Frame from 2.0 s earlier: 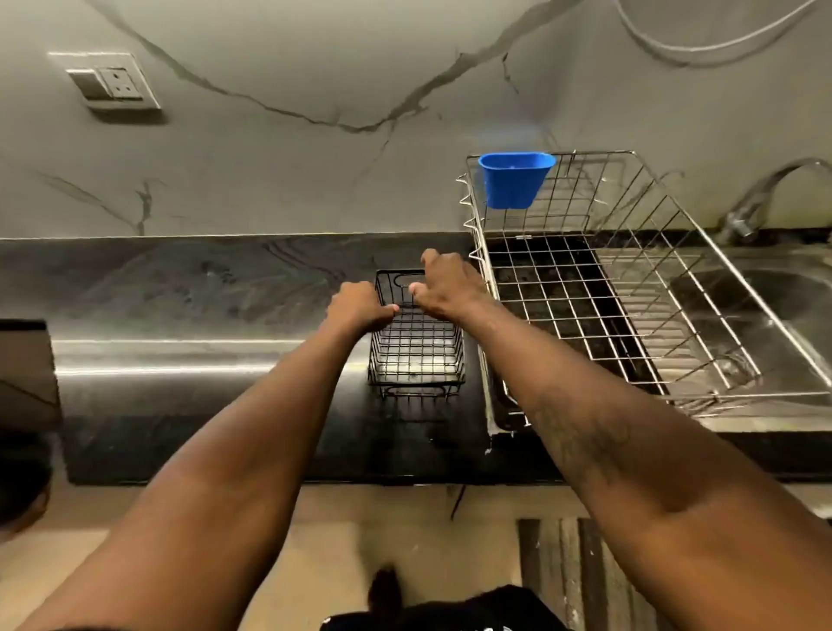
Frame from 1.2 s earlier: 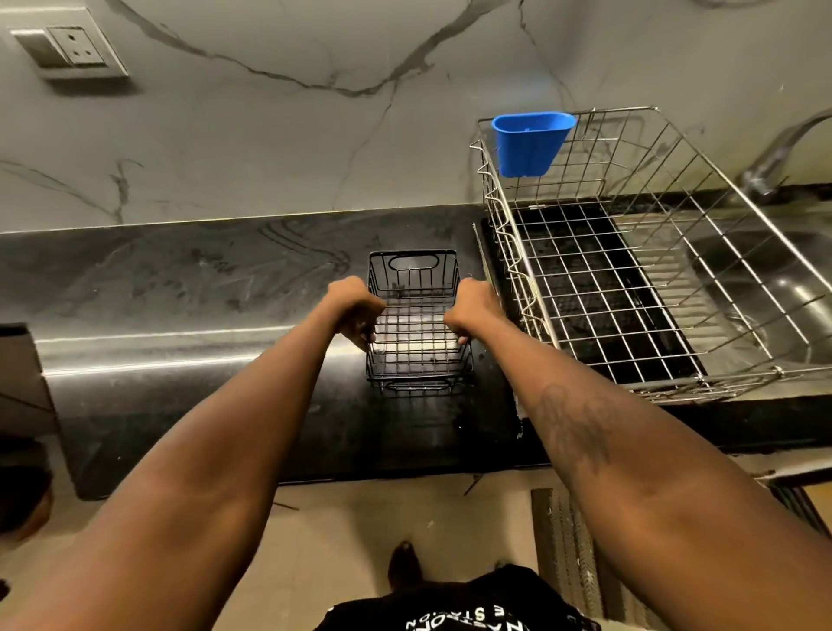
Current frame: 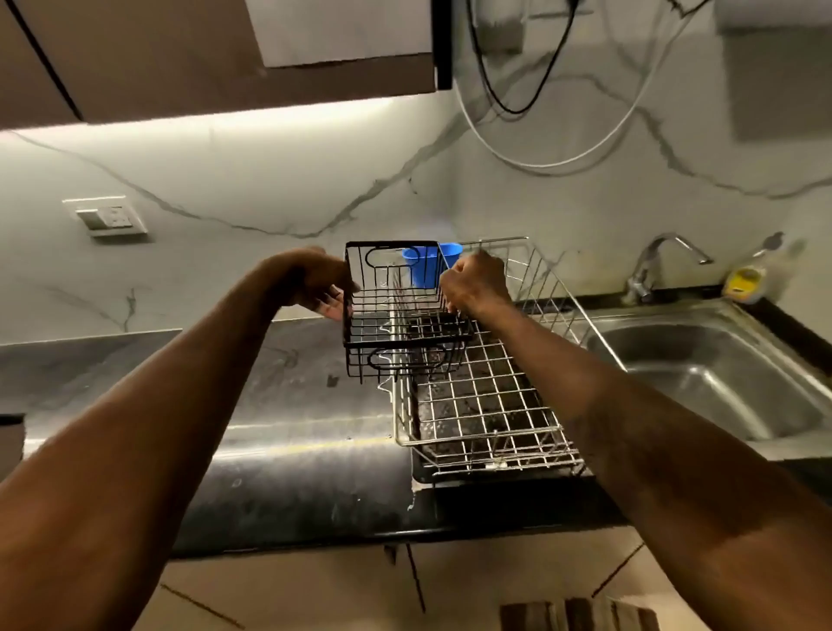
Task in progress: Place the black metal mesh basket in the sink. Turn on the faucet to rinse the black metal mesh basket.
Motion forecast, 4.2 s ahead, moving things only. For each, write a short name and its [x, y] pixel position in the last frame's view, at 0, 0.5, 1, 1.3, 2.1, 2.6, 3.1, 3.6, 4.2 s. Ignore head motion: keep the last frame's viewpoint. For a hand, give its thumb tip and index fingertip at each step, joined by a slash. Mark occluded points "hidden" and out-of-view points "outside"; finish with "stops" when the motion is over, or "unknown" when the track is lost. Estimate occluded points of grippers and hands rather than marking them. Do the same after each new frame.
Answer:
black metal mesh basket: [402, 310] [548, 294] [726, 310] [745, 326] [702, 357] [685, 378] stops
left hand: [351, 292]/[346, 295] [500, 275]/[488, 277] [659, 295]/[650, 303] [673, 316]/[670, 324] [657, 363]/[652, 369] [647, 397]/[647, 392] [648, 345]/[646, 352] [666, 284]/[663, 303] [641, 289]/[640, 300]
right hand: [452, 278]/[452, 292] [612, 266]/[606, 281] [772, 282]/[756, 278] [790, 304]/[786, 313] [730, 359]/[731, 359] [714, 389]/[705, 380] [701, 366]/[699, 362] [698, 356]/[697, 360] [694, 355]/[698, 360]

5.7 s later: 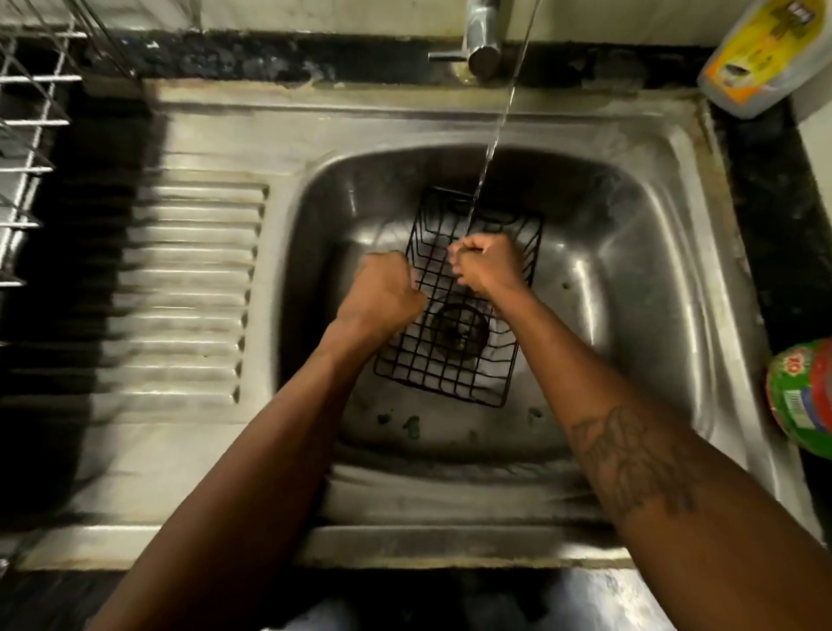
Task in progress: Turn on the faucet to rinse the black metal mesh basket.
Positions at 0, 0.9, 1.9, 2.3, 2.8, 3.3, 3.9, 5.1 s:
black metal mesh basket: [458, 299] [481, 269] [514, 271] [491, 268] [482, 266] [496, 267] [475, 262] [449, 264]
left hand: [410, 285]/[410, 290] [383, 214]/[400, 258] [407, 215]/[417, 254] [385, 211]/[398, 257] [376, 209]/[384, 251] [391, 208]/[397, 243] [367, 207]/[371, 241] [344, 218]/[349, 264]
right hand: [455, 254]/[449, 254] [471, 231]/[474, 238] [425, 253]/[422, 244] [448, 292]/[451, 235] [466, 276]/[463, 233] [431, 279]/[420, 284] [424, 254]/[417, 253] [434, 275]/[430, 276]

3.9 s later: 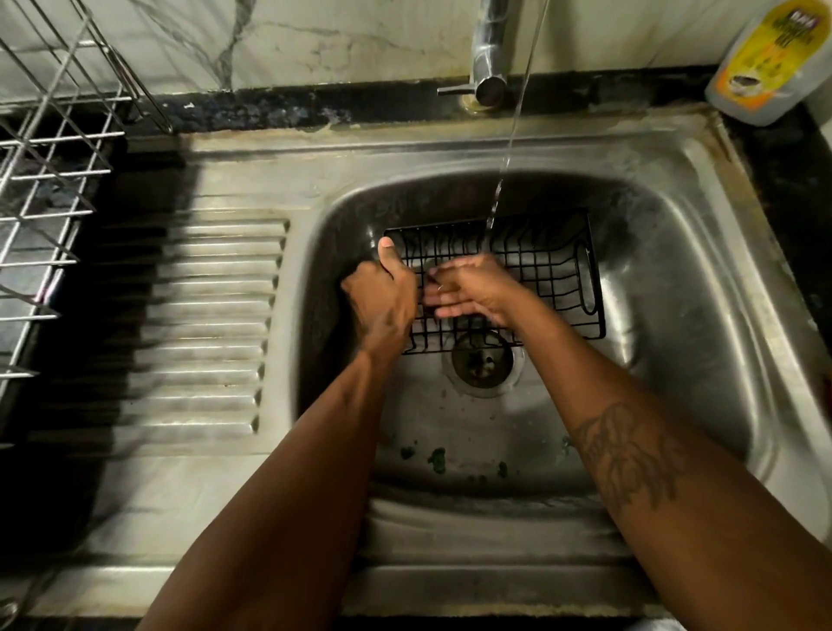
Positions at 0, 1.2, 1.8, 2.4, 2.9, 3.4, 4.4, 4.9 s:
black metal mesh basket: [494, 282] [467, 284] [481, 282] [516, 286] [545, 300] [491, 280] [450, 270] [455, 273]
left hand: [383, 236]/[389, 269] [362, 247]/[368, 294] [377, 239]/[381, 285] [406, 238]/[411, 281] [429, 238]/[438, 281] [383, 221]/[387, 266] [367, 186]/[361, 246] [366, 188]/[355, 255]
right hand: [442, 281]/[435, 280] [453, 301]/[449, 303] [457, 306]/[451, 305] [469, 252]/[465, 247] [457, 269]/[448, 263] [493, 254]/[490, 250] [483, 251]/[464, 258] [473, 253]/[456, 260]

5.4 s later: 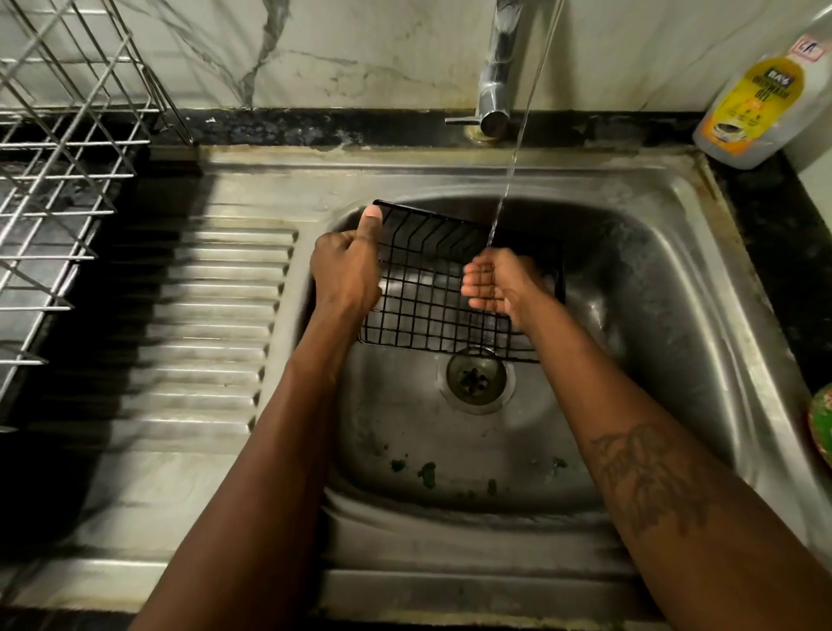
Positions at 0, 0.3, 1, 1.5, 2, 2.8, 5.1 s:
black metal mesh basket: [459, 284] [487, 296] [509, 332] [509, 330] [518, 343] [494, 330] [505, 331]
left hand: [375, 204]/[373, 260] [392, 235]/[403, 276] [410, 261]/[417, 303] [407, 289]/[414, 304] [428, 288]/[427, 313] [401, 303]/[400, 310] [418, 283]/[426, 302]
right hand: [478, 259]/[465, 271] [504, 270]/[491, 276] [448, 308]/[442, 308] [470, 272]/[464, 261] [447, 276]/[435, 277] [552, 272]/[548, 265] [523, 269]/[525, 260]

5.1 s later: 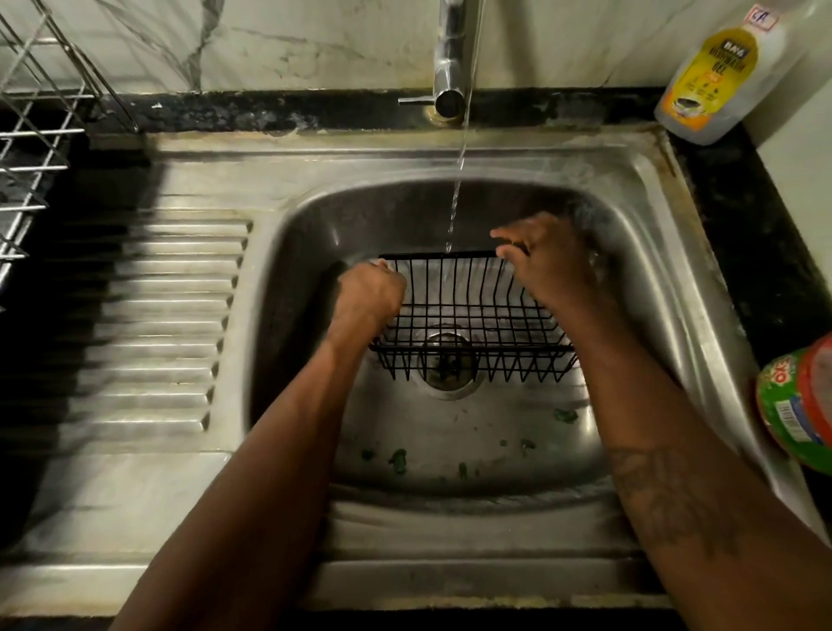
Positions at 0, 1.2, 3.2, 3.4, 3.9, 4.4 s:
black metal mesh basket: [474, 316] [483, 312] [462, 312] [475, 316] [460, 326] [458, 343]
left hand: [382, 270]/[391, 290] [387, 269]/[398, 281] [374, 301]/[370, 313] [370, 261]/[371, 257] [401, 287]/[400, 287] [420, 274]/[407, 278]
right hand: [488, 253]/[491, 243] [441, 289]/[453, 267] [422, 296]/[431, 289] [433, 301]/[437, 293] [443, 271]/[461, 269] [424, 318]/[412, 302]

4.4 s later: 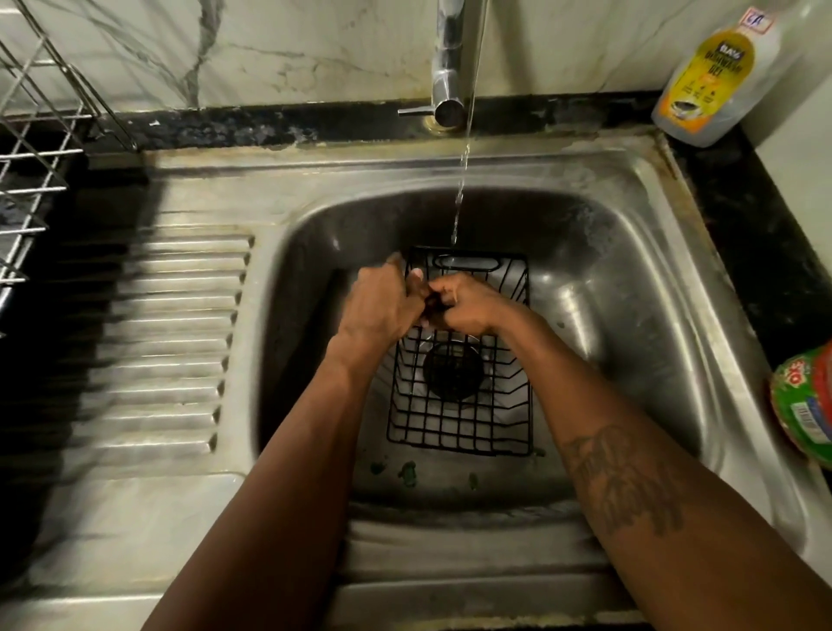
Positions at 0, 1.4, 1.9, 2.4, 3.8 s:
black metal mesh basket: [463, 351] [480, 361] [478, 362] [472, 359] [489, 359]
left hand: [423, 284]/[410, 288] [405, 302]/[410, 308] [404, 304]/[412, 308] [405, 305]/[411, 308] [419, 301]/[408, 301]
right hand: [428, 328]/[416, 311] [470, 265]/[451, 252] [507, 262]/[493, 252] [501, 261]/[488, 250] [437, 326]/[445, 268]

